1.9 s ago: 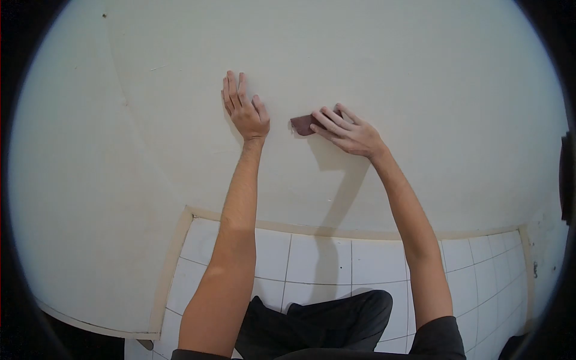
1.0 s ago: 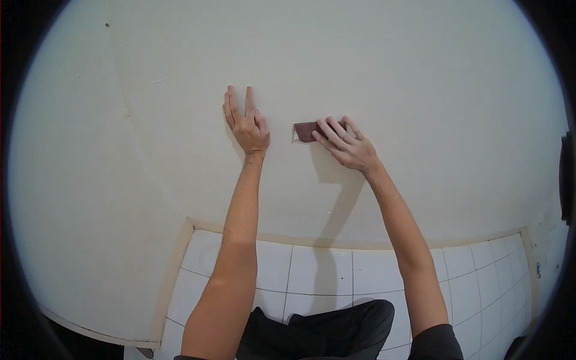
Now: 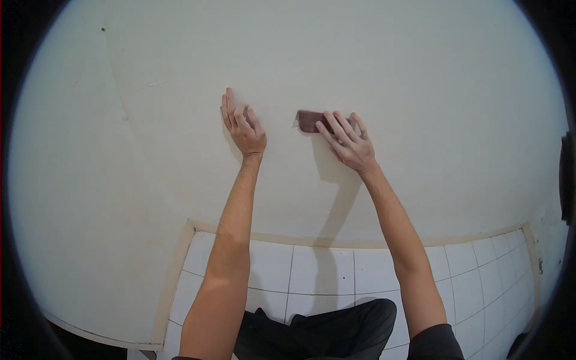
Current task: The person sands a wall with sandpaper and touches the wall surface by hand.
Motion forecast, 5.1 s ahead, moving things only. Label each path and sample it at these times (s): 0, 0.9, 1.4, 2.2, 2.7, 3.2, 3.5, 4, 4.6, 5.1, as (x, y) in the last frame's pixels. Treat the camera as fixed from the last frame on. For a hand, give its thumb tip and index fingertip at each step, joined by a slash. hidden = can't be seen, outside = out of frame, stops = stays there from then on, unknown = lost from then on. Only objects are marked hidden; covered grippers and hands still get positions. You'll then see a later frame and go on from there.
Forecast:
folded reddish-brown sandpaper: (323, 122) (325, 122) (314, 135) (328, 119) (321, 112) (310, 133) (339, 143) (324, 172) (336, 165) (337, 171)
left hand: (249, 110)/(247, 101) (249, 112)/(245, 104) (248, 113)/(244, 93) (249, 113)/(244, 93) (248, 114)/(244, 94) (249, 113)/(244, 93) (249, 114)/(244, 94) (283, 142)/(300, 118) (284, 142)/(304, 123) unknown
right hand: (330, 140)/(317, 126) (331, 139)/(319, 127) (328, 144)/(313, 136) (332, 135)/(324, 121) (330, 135)/(316, 113) (319, 160)/(305, 134) (333, 169)/(330, 143) (331, 191)/(317, 171) (333, 186)/(326, 164) (330, 189)/(326, 167)

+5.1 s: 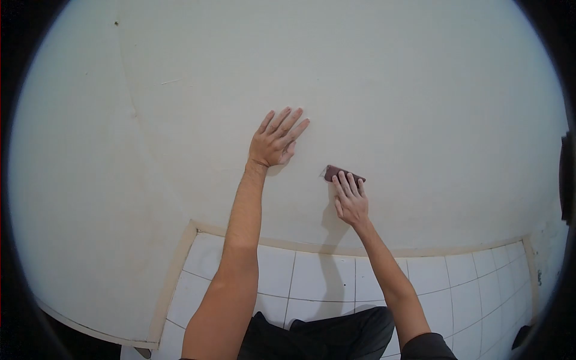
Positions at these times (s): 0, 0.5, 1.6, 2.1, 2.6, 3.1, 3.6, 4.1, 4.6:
folded reddish-brown sandpaper: (345, 177) (339, 175) (332, 165) (337, 138) (337, 136) (336, 156) (332, 179) stops
right hand: (336, 195)/(334, 173) (330, 195)/(329, 172) (321, 187)/(322, 162) (322, 166)/(327, 138) (323, 165)/(327, 137) (323, 180)/(328, 155) (322, 199)/(325, 176) stops

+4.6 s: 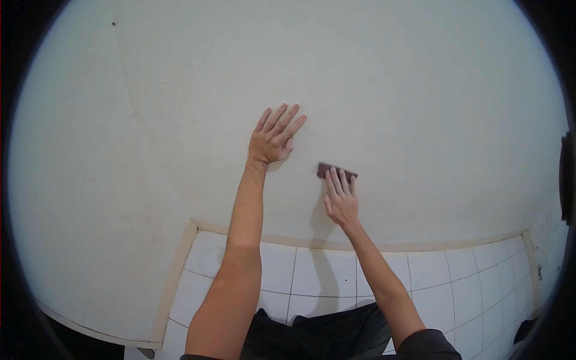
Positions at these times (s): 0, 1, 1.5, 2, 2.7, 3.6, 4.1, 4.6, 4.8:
folded reddish-brown sandpaper: (337, 174) (336, 159) (334, 161) (293, 164) (311, 182) (262, 140) (292, 139) (317, 136) (266, 148)
left hand: (287, 135)/(305, 116) (324, 188)/(337, 175) (331, 179)/(343, 167) (306, 180)/(303, 158) (318, 198)/(316, 175) (285, 157)/(273, 136) (303, 162)/(295, 138) (318, 163)/(321, 138) (289, 161)/(276, 141)
right hand: (326, 192)/(328, 168) (348, 180)/(334, 161) (354, 170)/(351, 147) (357, 165)/(353, 141) stops

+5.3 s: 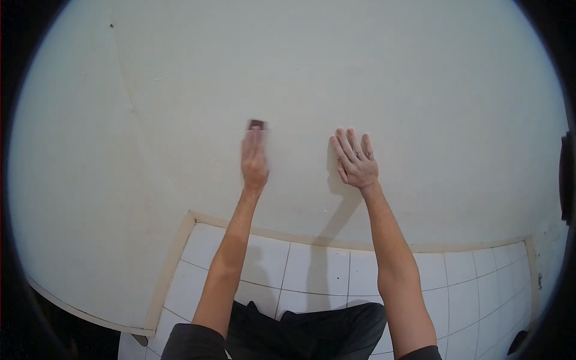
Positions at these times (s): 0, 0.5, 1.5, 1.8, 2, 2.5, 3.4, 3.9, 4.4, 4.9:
folded reddish-brown sandpaper: (256, 136) (274, 130) (278, 170) (240, 168) (265, 174) (258, 180) (265, 178) (266, 180) (260, 131) (268, 131)
left hand: (266, 154)/(266, 134) (280, 152)/(279, 131) (282, 188)/(282, 167) (265, 179)/(250, 161) (281, 191)/(274, 170) (272, 189)/(260, 172) (283, 188)/(267, 171) (284, 190)/(268, 172) (280, 143)/(264, 123) (284, 147)/(275, 126)

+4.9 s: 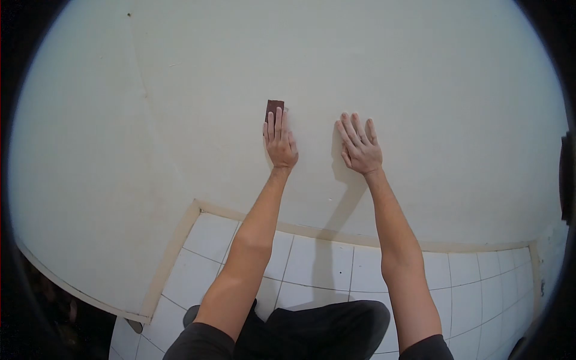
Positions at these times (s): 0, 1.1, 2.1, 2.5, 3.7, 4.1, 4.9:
folded reddish-brown sandpaper: (275, 117) (274, 139) (261, 125) (259, 106) (261, 131) (258, 122) (264, 150)
left hand: (290, 133)/(282, 111) (271, 158)/(275, 135) (273, 136)/(260, 119) (273, 120)/(263, 101) (267, 147)/(262, 126) (263, 143)/(261, 120) (267, 164)/(267, 145)
right hand: (345, 144)/(340, 120) (348, 147)/(342, 123) (341, 148)/(337, 124) (337, 154)/(336, 127) (339, 161)/(337, 136) unknown

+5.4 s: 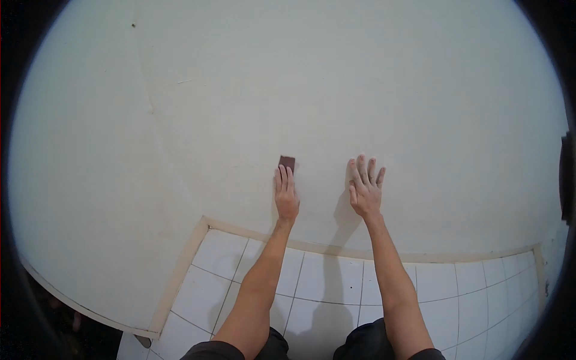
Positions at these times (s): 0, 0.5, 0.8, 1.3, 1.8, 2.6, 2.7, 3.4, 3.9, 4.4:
folded reddish-brown sandpaper: (286, 169) (282, 154) (281, 159) (292, 163) (312, 169) (323, 155) (321, 148) (319, 148) (348, 143) (355, 144)
left hand: (291, 182)/(287, 164) (291, 172)/(283, 154) (293, 175)/(282, 156) (305, 181)/(295, 161) (321, 190)/(311, 167) (314, 181)/(312, 158) (313, 175)/(310, 151) (316, 175)/(312, 150) (288, 172)/(270, 151) (290, 173)/(269, 155)
right hand: (353, 183)/(353, 159) (353, 184)/(353, 160) (354, 184)/(354, 160) (346, 185)/(348, 158) (309, 192)/(311, 166) (320, 180)/(325, 153) (320, 173)/(325, 147) (317, 180)/(319, 152) (328, 173)/(329, 146) (336, 175)/(339, 149)

